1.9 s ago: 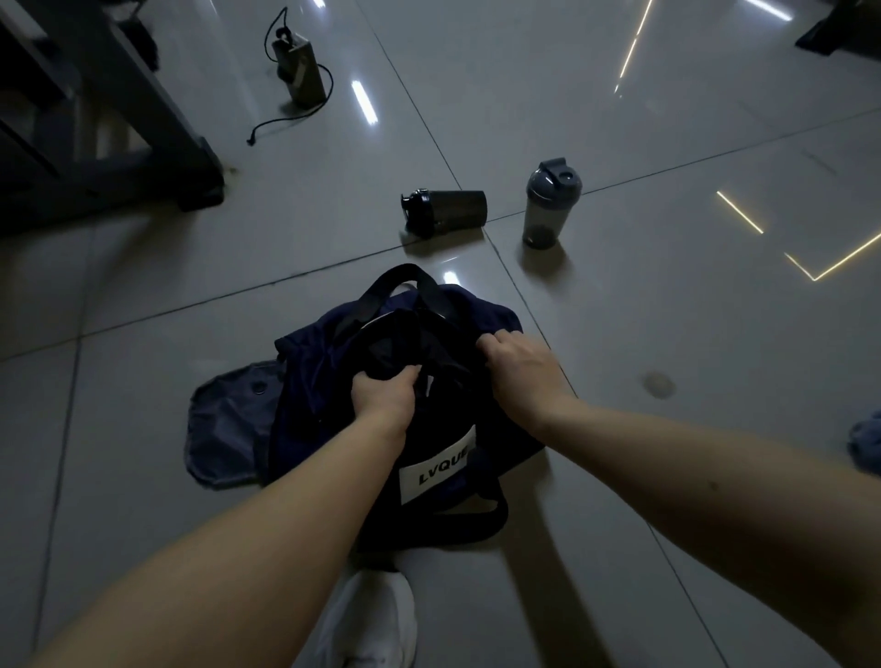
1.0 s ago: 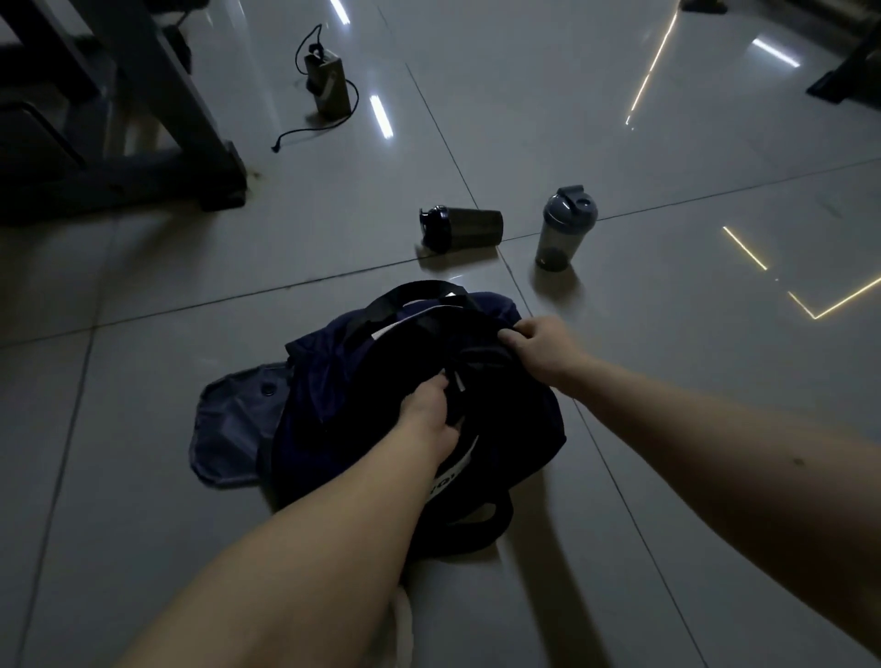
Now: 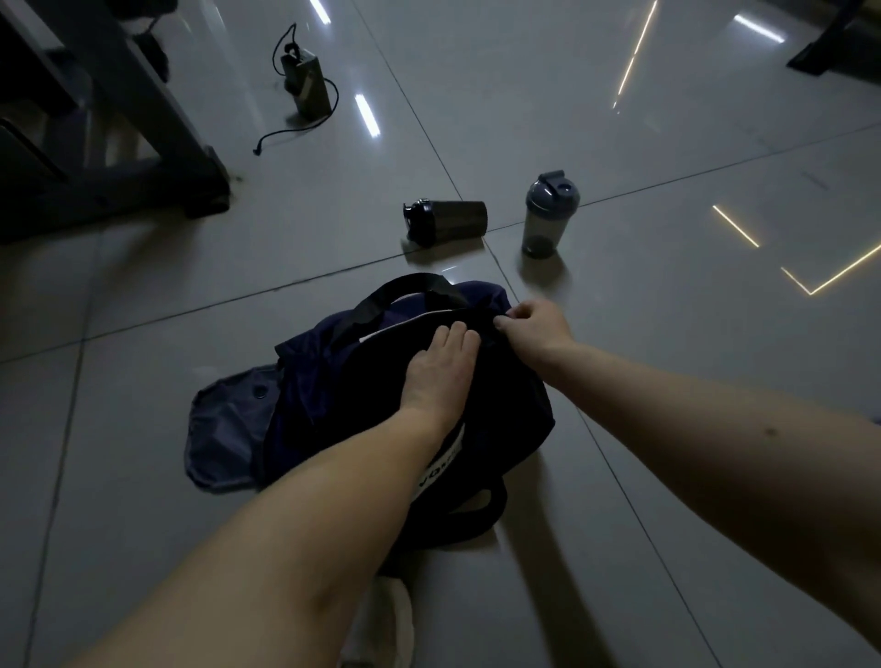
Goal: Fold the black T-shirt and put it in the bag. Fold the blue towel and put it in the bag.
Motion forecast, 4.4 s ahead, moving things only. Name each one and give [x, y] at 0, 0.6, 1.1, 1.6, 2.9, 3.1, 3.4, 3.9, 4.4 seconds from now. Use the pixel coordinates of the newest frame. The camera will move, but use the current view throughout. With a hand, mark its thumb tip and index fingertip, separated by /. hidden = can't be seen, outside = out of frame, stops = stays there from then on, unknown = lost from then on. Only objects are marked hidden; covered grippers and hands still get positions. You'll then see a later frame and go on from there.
navy duffel bag: [396, 399] [394, 406] [398, 407] [395, 406] [414, 398] [421, 414] [519, 517] stops
black T-shirt: [420, 351] [416, 360] [411, 360] [429, 367] [451, 360] [477, 382] hidden hidden hidden
left hand: [460, 370]/[469, 338] [471, 397]/[474, 351] [459, 399]/[469, 351] [495, 427]/[500, 385] [464, 410]/[504, 372] [475, 386]/[493, 374] [604, 423]/[612, 411] [868, 599]/outside outside
right hand: [494, 317]/[498, 322] [518, 377]/[539, 374] [476, 420]/[491, 420] [522, 397]/[533, 423] [518, 343]/[527, 347] [542, 352]/[543, 352] [681, 459]/[670, 442] outside outside

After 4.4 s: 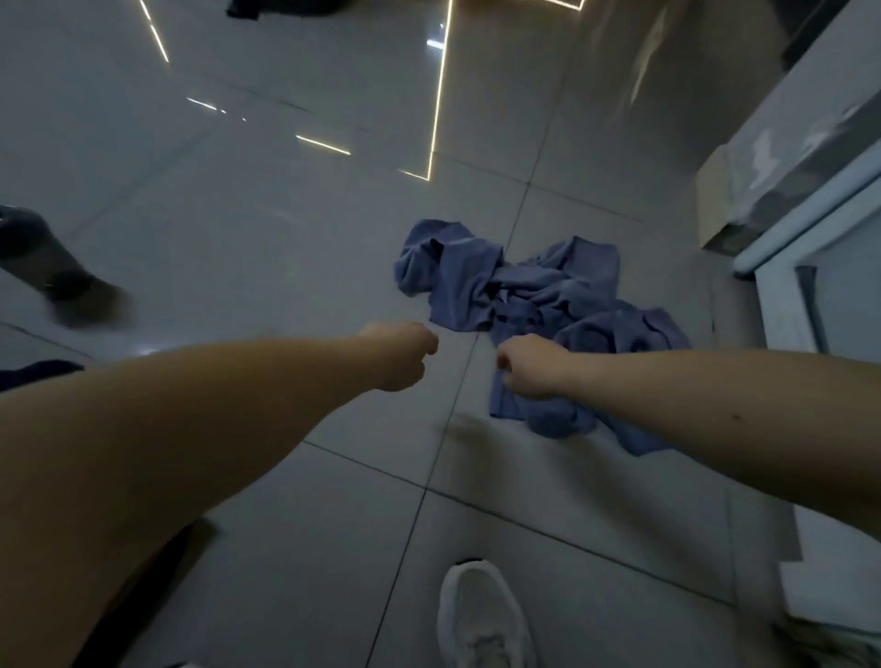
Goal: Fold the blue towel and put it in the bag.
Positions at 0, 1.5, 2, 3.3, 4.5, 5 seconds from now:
blue towel: [557, 386] [599, 291] [345, 331] [356, 275] [113, 121] [264, 164]
left hand: [417, 358]/[433, 342] [552, 211]/[534, 184] [283, 294]/[275, 301] [188, 148]/[210, 162] unknown
right hand: [515, 376]/[528, 381] [586, 97]/[570, 120] [389, 187]/[383, 209] [465, 133]/[461, 177] outside outside

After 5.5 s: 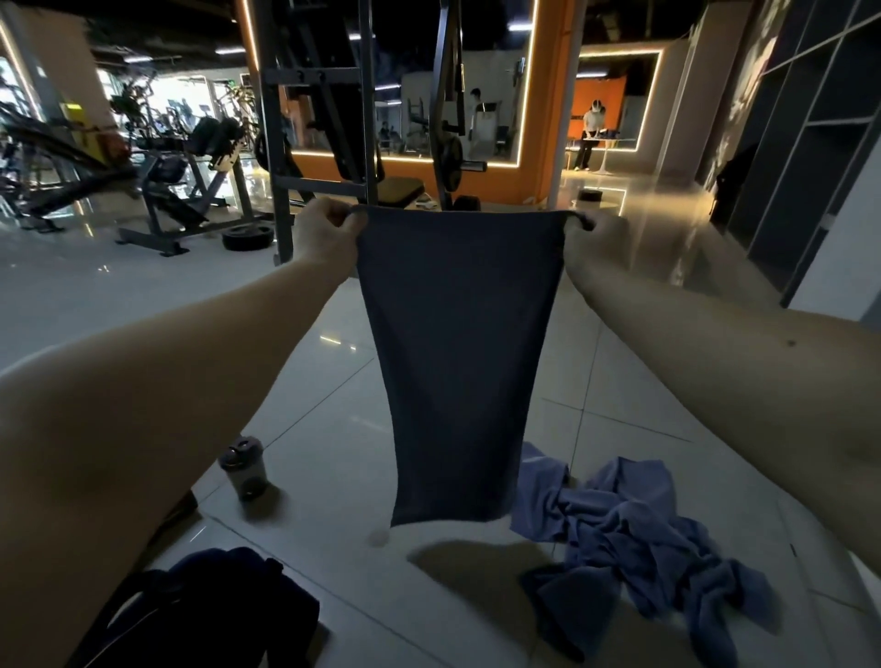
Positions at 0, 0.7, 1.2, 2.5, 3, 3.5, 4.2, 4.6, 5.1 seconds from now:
blue towel: [457, 351] [473, 513] [474, 612] [462, 578] [464, 585] [464, 596] [467, 607] [475, 627] [477, 651]
left hand: [359, 208]/[355, 211] [397, 447]/[388, 451] [402, 652]/[389, 643] [392, 506]/[388, 511] [403, 518]/[400, 516] [391, 556]/[387, 551] [414, 622]/[410, 611] [441, 640]/[437, 631] outside
right hand: [576, 211]/[558, 222] [571, 428]/[585, 440] [583, 590]/[589, 572] [492, 488]/[491, 498] [492, 500]/[491, 505] [494, 513]/[494, 517] [505, 543]/[503, 547] [525, 580]/[523, 583] [544, 634]/[546, 644]

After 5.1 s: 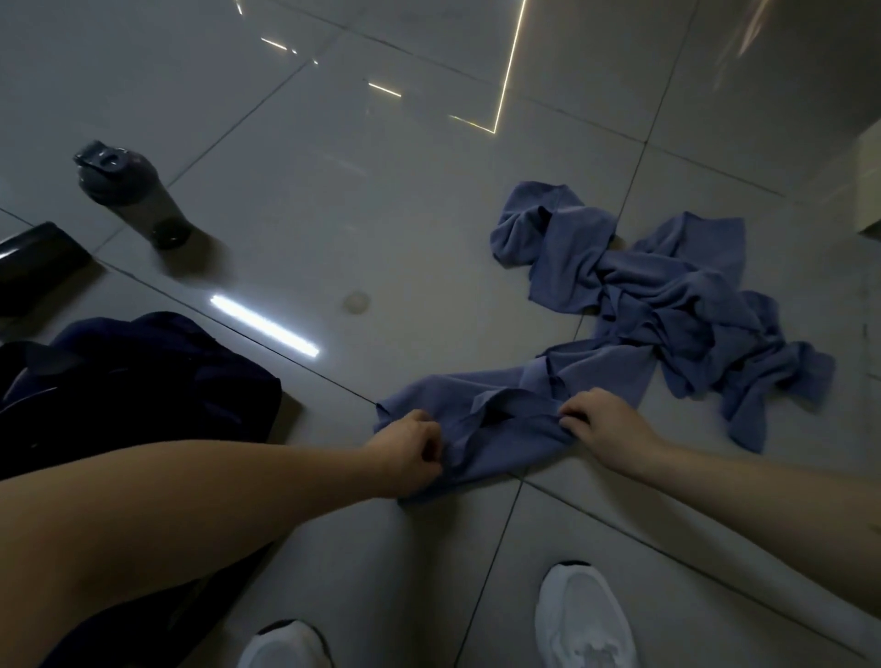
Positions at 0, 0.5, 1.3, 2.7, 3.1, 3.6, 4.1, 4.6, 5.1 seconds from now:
blue towel: [482, 434] [487, 437] [493, 435] [477, 342] [472, 293] [447, 358] [439, 430] [434, 403] [436, 391]
left hand: [440, 463]/[429, 459] [442, 445]/[430, 446] [452, 424]/[445, 439] [318, 242]/[323, 210] [315, 178]/[323, 181] [336, 404]/[336, 397] [351, 508]/[351, 501] [338, 378]/[335, 383] [345, 353]/[344, 358]
right hand: [565, 418]/[565, 427] [571, 406]/[573, 405] [578, 406]/[575, 406] [690, 224]/[670, 231] [670, 181]/[656, 194] [591, 357]/[594, 374] [551, 456]/[556, 470] [526, 362]/[534, 372] [515, 329]/[517, 336]

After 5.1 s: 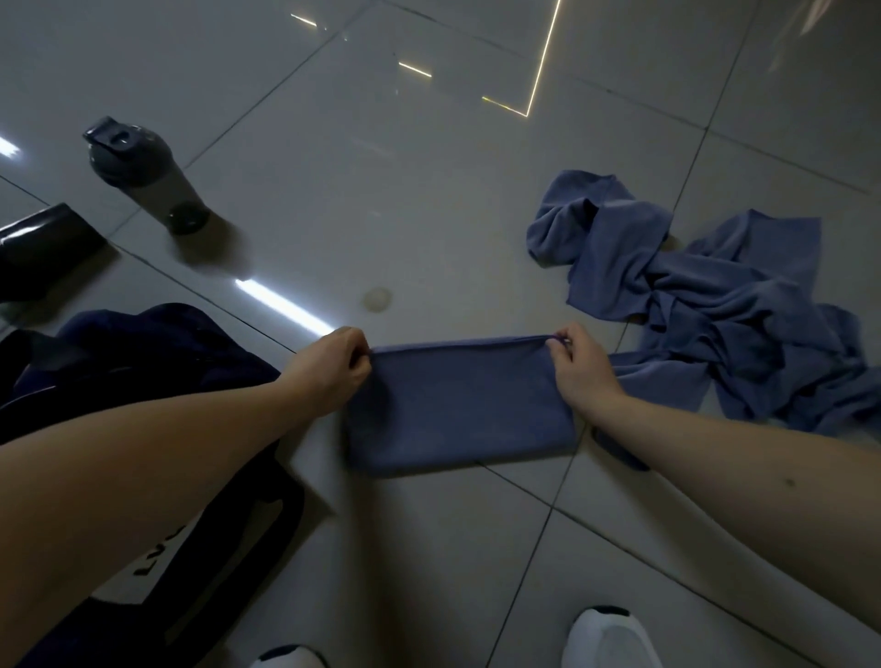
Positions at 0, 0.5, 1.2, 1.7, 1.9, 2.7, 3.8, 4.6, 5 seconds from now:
blue towel: [461, 404] [461, 398] [456, 395] [463, 398] [459, 401] [440, 400] [396, 391] [402, 393] [406, 393]
left hand: [363, 358]/[362, 362] [366, 346]/[367, 352] [441, 386]/[413, 339] [459, 400]/[446, 347] [510, 455]/[504, 422] [557, 448]/[522, 399] [361, 423]/[349, 412] [379, 402]/[344, 409] [386, 409]/[364, 415]
right hand: [552, 339]/[554, 347] [544, 337]/[549, 344] [488, 395]/[491, 351] [521, 366]/[531, 354] [525, 369]/[549, 360] [506, 379]/[515, 380] [390, 389]/[391, 376] [434, 415]/[448, 396] [408, 394]/[426, 398]

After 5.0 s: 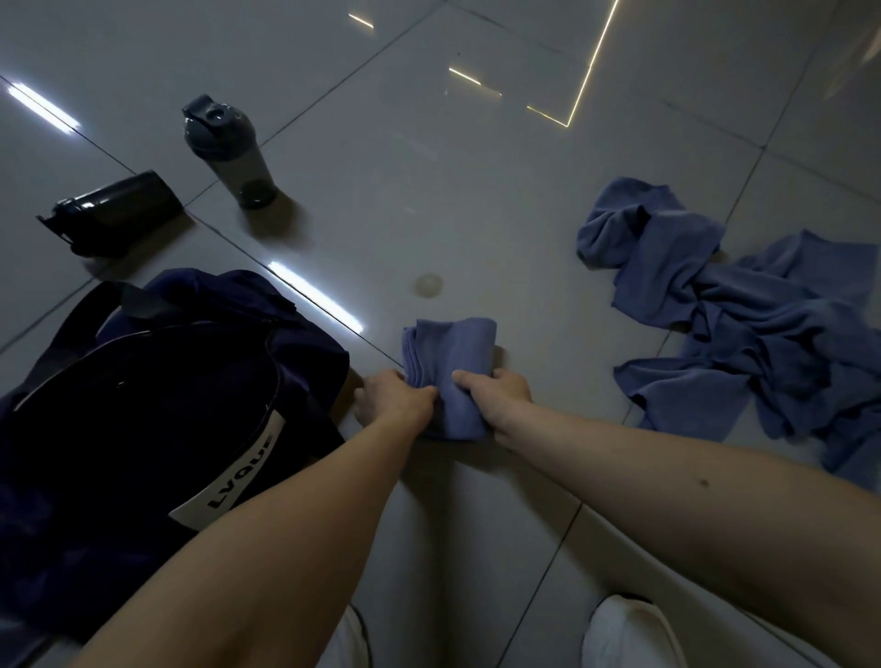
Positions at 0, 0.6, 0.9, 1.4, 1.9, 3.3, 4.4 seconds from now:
navy duffel bag: [158, 434] [158, 434] [158, 434] [158, 434] [173, 447] [176, 433] [181, 431]
blue towel: [452, 375] [423, 268] [313, 264] [102, 414] [99, 404] [46, 486] [83, 492]
left hand: [432, 388]/[410, 391] [405, 252]/[364, 236] [306, 252]/[224, 109] [23, 391]/[29, 357] [73, 536]/[84, 502] [25, 603]/[49, 567] [48, 615]/[87, 558]
right hand: [455, 375]/[470, 382] [455, 268]/[467, 225] [305, 256]/[350, 207] [33, 477]/[128, 374] [101, 442]/[123, 381] [38, 565]/[67, 474] [141, 509]/[95, 457]

